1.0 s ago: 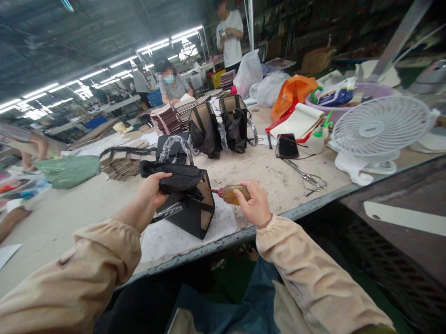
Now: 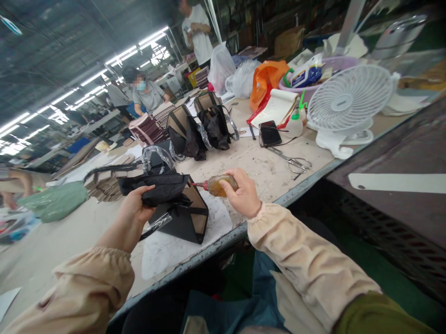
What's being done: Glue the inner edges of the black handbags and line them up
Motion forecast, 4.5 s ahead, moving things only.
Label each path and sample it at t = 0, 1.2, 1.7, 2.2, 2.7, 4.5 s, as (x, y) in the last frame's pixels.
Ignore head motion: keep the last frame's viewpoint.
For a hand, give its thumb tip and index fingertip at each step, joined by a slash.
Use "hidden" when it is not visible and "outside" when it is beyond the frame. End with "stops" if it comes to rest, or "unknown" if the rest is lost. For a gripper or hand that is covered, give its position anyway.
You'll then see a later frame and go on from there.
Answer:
right hand: (223, 182)/(223, 178) (222, 177)/(222, 172) (223, 175)/(223, 171) (223, 178)/(223, 173) (228, 174)/(229, 169) (224, 177)/(224, 172)

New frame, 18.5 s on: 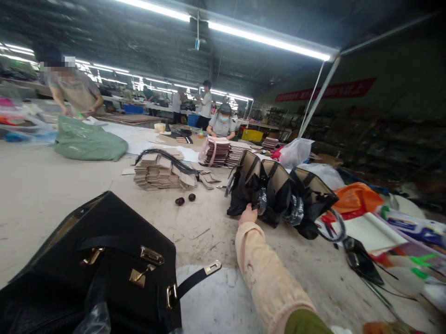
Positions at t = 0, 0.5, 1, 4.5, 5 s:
black handbag with lining pulled out: hidden hidden (256, 186) hidden (245, 185)
black handbag with lining pulled out: (247, 186) (264, 186) (278, 187) hidden (277, 191)
right hand: (244, 198)/(246, 198) (249, 207)/(249, 206) (249, 204)/(248, 202) unknown

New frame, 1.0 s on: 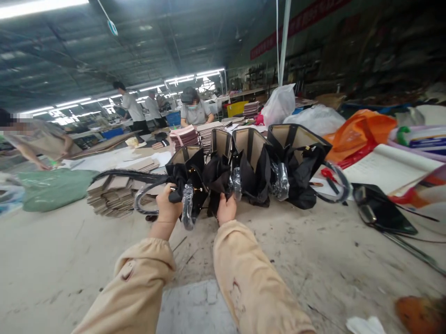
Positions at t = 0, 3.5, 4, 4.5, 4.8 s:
black handbag with lining pulled out: (187, 181) hidden (165, 189) stops
black handbag with lining pulled out: (219, 170) hidden (208, 180) stops

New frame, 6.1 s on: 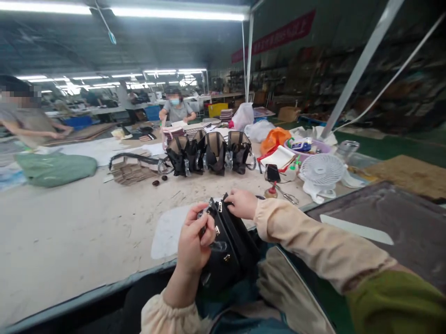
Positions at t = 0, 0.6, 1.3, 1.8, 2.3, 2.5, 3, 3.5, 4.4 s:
black handbag with plastic-wrapped handles: (229, 246) (226, 246) (226, 243) (223, 240) (224, 238) (222, 231) (230, 230) (239, 254) (229, 251)
left hand: (208, 213)/(208, 204) (203, 211)/(203, 204) (200, 211)/(200, 206) (198, 210)/(196, 206) (193, 209)/(189, 204) (189, 204)/(186, 200) (186, 206)/(185, 198) (176, 248)/(177, 224) unknown
right hand: (230, 204)/(225, 203) (219, 211)/(216, 208) (218, 208)/(220, 208) (220, 206)/(218, 206) (217, 204)/(220, 204) (223, 225)/(227, 227) (237, 298)/(237, 290) (241, 223)/(233, 202) (265, 272)/(250, 264)

